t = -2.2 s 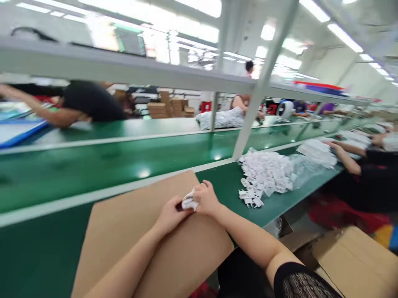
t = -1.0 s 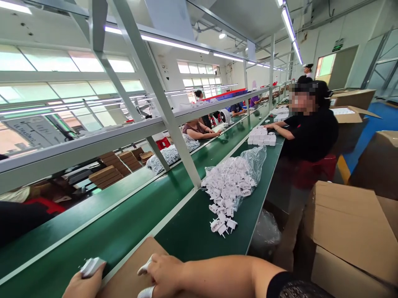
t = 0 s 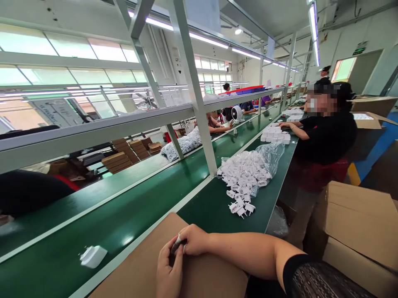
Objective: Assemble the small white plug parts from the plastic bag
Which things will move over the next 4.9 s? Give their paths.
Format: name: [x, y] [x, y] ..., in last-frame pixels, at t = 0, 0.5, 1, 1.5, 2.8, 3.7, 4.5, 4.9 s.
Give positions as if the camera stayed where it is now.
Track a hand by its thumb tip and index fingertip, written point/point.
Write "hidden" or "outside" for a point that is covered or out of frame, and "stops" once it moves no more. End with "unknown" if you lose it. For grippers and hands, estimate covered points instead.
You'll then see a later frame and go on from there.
left hand: [181, 245]/[176, 238] [181, 244]/[177, 236] [179, 247]/[177, 233] [181, 249]/[180, 236] [187, 251]/[186, 242] stops
right hand: [181, 250]/[172, 251] [181, 248]/[173, 251] [183, 242]/[173, 248] [179, 247]/[176, 257] [170, 257]/[187, 256] [172, 254]/[187, 259] stops

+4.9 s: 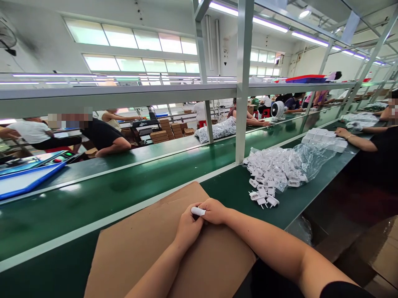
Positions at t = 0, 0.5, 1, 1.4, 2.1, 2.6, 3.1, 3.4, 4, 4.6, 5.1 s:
left hand: [203, 215]/[205, 206] [202, 216]/[204, 206] [202, 215]/[204, 206] [202, 215]/[205, 205] [203, 212]/[204, 200] [197, 200]/[198, 197] [184, 199]/[187, 198] [188, 197]/[192, 200] [187, 198]/[189, 197] [187, 199]/[191, 198] [194, 200]/[194, 199]
right hand: [193, 211]/[201, 221] [193, 211]/[202, 221] [193, 211]/[202, 221] [193, 210]/[202, 220] [191, 212]/[204, 216] [191, 197]/[202, 207] [202, 187]/[192, 193] [202, 186]/[191, 195] [203, 184]/[190, 198] [198, 191]/[189, 198] [196, 190]/[189, 204]

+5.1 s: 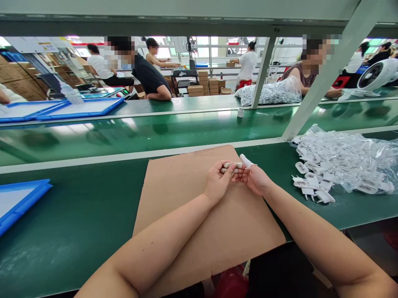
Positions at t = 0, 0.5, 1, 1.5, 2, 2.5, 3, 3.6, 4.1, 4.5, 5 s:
left hand: [235, 165]/[233, 164] [230, 162]/[233, 164] [231, 161]/[232, 164] [234, 162]/[233, 166] [231, 162]/[232, 165] [239, 165]/[234, 169] [228, 159]/[234, 170] [235, 161]/[234, 169] stops

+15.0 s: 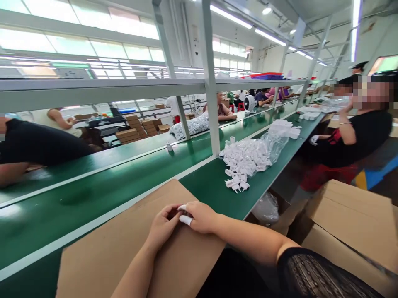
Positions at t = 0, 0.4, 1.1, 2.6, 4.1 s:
white two-pin plug cap: hidden hidden [200, 186] [171, 202] [173, 205]
white two-pin plug cap: hidden hidden [211, 194] [211, 184] [211, 184]
left hand: [184, 211]/[183, 207] [182, 207]/[183, 207] [182, 208]/[184, 206] [167, 197]/[168, 201] [162, 196]/[156, 197]
right hand: [180, 220]/[178, 213] [221, 192]/[216, 179] [204, 185]/[195, 184] [168, 201]/[165, 199] [180, 204]/[175, 206]

